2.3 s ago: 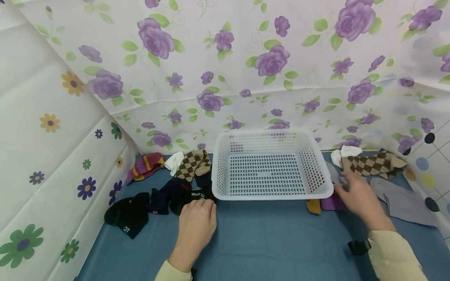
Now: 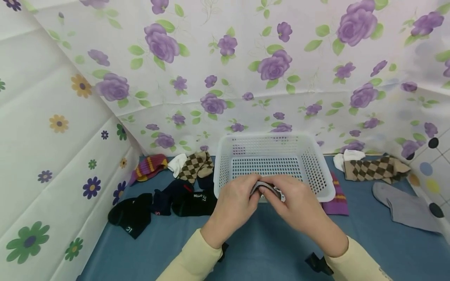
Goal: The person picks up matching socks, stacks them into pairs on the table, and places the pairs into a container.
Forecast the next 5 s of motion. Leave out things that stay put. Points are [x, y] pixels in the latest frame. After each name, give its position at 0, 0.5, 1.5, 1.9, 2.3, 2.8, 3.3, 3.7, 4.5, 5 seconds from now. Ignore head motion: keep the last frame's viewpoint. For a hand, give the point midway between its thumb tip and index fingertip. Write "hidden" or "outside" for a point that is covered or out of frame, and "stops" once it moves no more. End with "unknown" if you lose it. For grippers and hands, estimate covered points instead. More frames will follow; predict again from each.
gray sock: [267, 189] [266, 186] [264, 196] [264, 210] [259, 218] [259, 227] [263, 228] stops
left hand: [259, 183] [252, 187] [233, 187] [229, 201] [231, 207] [231, 220] [233, 220] [232, 224] [232, 225] [234, 231]
right hand: [258, 185] [272, 180] [282, 181] [280, 200] [278, 214] [274, 222] [274, 219] [276, 220] [283, 220] [282, 232]

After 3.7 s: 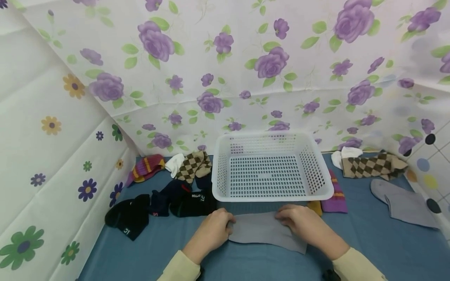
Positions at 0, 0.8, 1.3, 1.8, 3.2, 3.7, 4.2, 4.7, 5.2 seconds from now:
gray sock: [404, 203] [404, 203] [404, 203] [404, 203] [404, 203] [387, 194] [384, 192] [377, 196] [338, 171]
left hand: [231, 224] [231, 225] [232, 230] [231, 231] [209, 200] [212, 207] [213, 208] [214, 210] [217, 203]
right hand: [275, 219] [281, 219] [281, 231] [283, 236] [385, 195] [384, 197] [383, 197] [380, 201] [341, 173]

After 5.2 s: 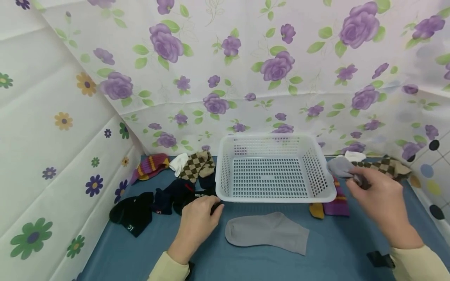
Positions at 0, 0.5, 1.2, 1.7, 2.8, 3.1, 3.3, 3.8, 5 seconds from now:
gray sock: [344, 168] [281, 185] [261, 189] [264, 192] [264, 188] [263, 194] [263, 196] [267, 209] [266, 229]
left hand: [220, 202] [238, 187] [258, 187] [251, 182] [232, 177] [227, 182] [225, 185] [225, 192] [225, 229]
right hand: [344, 176] [287, 190] [264, 198] [274, 193] [286, 191] [290, 194] [292, 197] [290, 212] [289, 225]

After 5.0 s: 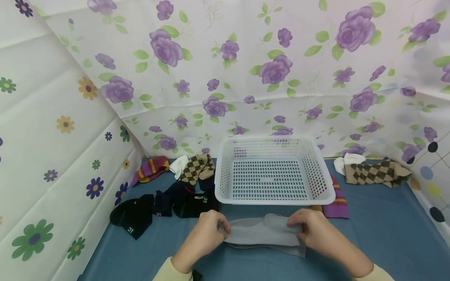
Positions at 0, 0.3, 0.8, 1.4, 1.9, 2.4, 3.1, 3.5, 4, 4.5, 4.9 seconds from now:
gray sock: [271, 247] [271, 247] [271, 247] [271, 247] [271, 247] hidden hidden hidden hidden hidden [269, 229]
left hand: [224, 231] [223, 236] [228, 221] [232, 220] [230, 223] [231, 230] [232, 222] [233, 222] [234, 224] [234, 230] [236, 228]

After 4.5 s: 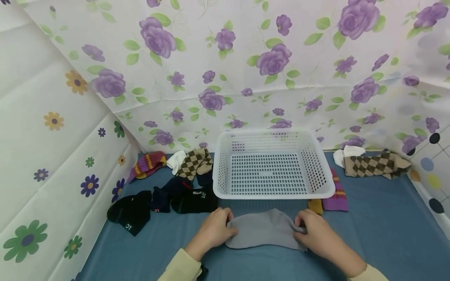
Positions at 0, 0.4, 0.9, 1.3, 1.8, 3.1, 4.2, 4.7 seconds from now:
gray sock: hidden [268, 229] [266, 223] [266, 193] [265, 160] [265, 160] [266, 164] [267, 164]
gray sock: [266, 229] [266, 226] [265, 220] [266, 189] [265, 157] [265, 157] [266, 162] [267, 163]
left hand: [232, 225] [235, 224] [234, 217] [233, 186] [234, 156] [237, 154] [235, 151] [237, 135]
right hand: [291, 228] [292, 228] [297, 229] [299, 194] [292, 159] [289, 155] [289, 157] [284, 145]

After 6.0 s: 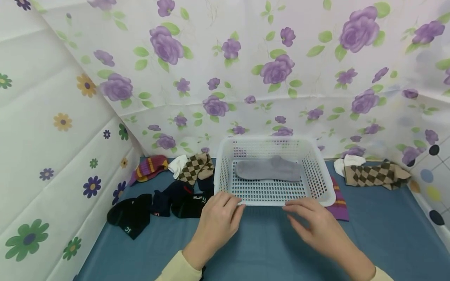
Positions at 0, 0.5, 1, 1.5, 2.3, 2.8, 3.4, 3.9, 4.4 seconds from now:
purple, maroon and yellow striped sock: [340, 205] [340, 205] [340, 205] [321, 208] [300, 232] [263, 226] [265, 216] [270, 222] [269, 230]
left hand: [240, 203] [238, 220] [235, 222] [233, 222] [240, 225] [259, 225] [250, 211] [244, 222] [227, 224]
right hand: [282, 212] [297, 218] [335, 189] [310, 194] [302, 246] [266, 241] [278, 219] [293, 212] [295, 221]

